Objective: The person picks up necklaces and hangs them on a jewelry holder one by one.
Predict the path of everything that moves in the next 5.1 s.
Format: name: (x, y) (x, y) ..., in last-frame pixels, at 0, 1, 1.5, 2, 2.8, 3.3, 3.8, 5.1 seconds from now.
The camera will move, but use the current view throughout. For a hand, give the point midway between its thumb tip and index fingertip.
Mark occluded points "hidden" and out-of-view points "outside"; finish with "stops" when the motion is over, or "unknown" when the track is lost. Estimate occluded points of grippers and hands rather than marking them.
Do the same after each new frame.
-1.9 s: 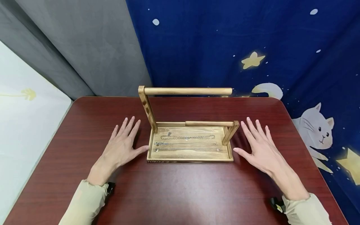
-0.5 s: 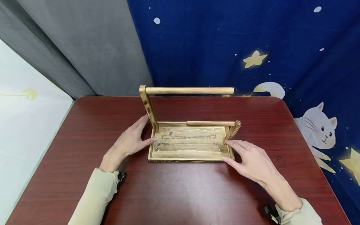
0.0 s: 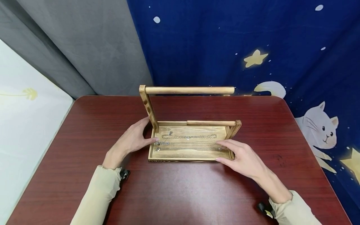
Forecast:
right hand: (214, 152) (201, 149) (196, 148) (194, 148) (192, 148) (193, 149) (193, 150) (192, 148)

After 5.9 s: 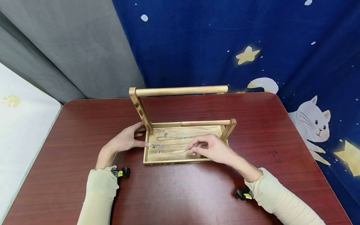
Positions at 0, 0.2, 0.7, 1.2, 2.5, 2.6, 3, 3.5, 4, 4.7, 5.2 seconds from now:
thin necklace with round pendant: (182, 151) (183, 151) (185, 150) (190, 147) (217, 135) (220, 134) (229, 130) (240, 128) (245, 123) (243, 111) (236, 106)
right hand: (187, 150) (187, 150) (189, 148) (192, 146) (220, 130) (222, 129) (230, 125) (244, 122) (253, 116) (249, 104) (243, 95)

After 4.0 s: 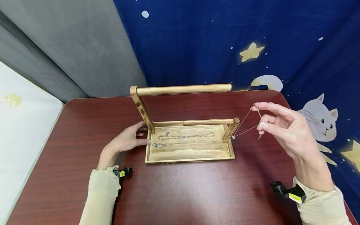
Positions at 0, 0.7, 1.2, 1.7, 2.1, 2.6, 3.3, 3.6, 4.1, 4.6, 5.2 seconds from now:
thin necklace with round pendant: (249, 123) (247, 110) (240, 105) (234, 100) (227, 100) (224, 99) (213, 99) (206, 100) (198, 102) (190, 103) (181, 104)
right hand: (258, 116) (253, 103) (247, 94) (240, 89) (234, 86) (229, 84) (218, 86) (211, 88) (199, 89) (188, 89) (176, 90)

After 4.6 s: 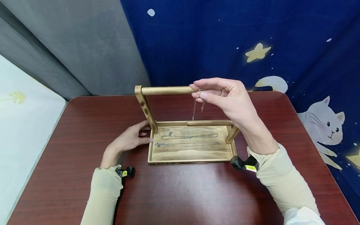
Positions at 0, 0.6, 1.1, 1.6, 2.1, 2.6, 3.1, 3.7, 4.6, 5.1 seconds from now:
thin necklace with round pendant: (196, 103) (186, 104) (176, 105) (170, 106) (164, 110) (158, 109) (161, 112) stops
right hand: (194, 89) (181, 90) (172, 91) (163, 91) (155, 95) (150, 99) (150, 104) (154, 107) (163, 111) (169, 110)

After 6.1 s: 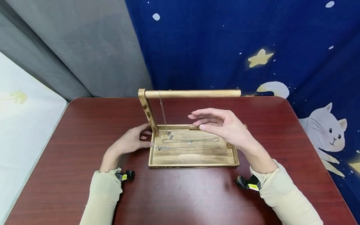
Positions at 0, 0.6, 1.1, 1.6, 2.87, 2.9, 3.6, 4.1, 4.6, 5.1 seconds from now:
right hand: (193, 120) (199, 127) (204, 136) (204, 140) (202, 144) (202, 144) (199, 144) (199, 145) stops

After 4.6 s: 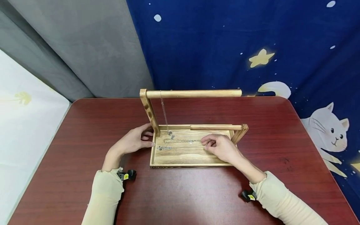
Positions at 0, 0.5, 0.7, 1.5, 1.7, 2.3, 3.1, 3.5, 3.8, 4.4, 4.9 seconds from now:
silver necklace with beaded charm pendant: (187, 148) (187, 148) (187, 148) (187, 148) (187, 148) (188, 149) (189, 149) (190, 148) (191, 148) (193, 148) (197, 145)

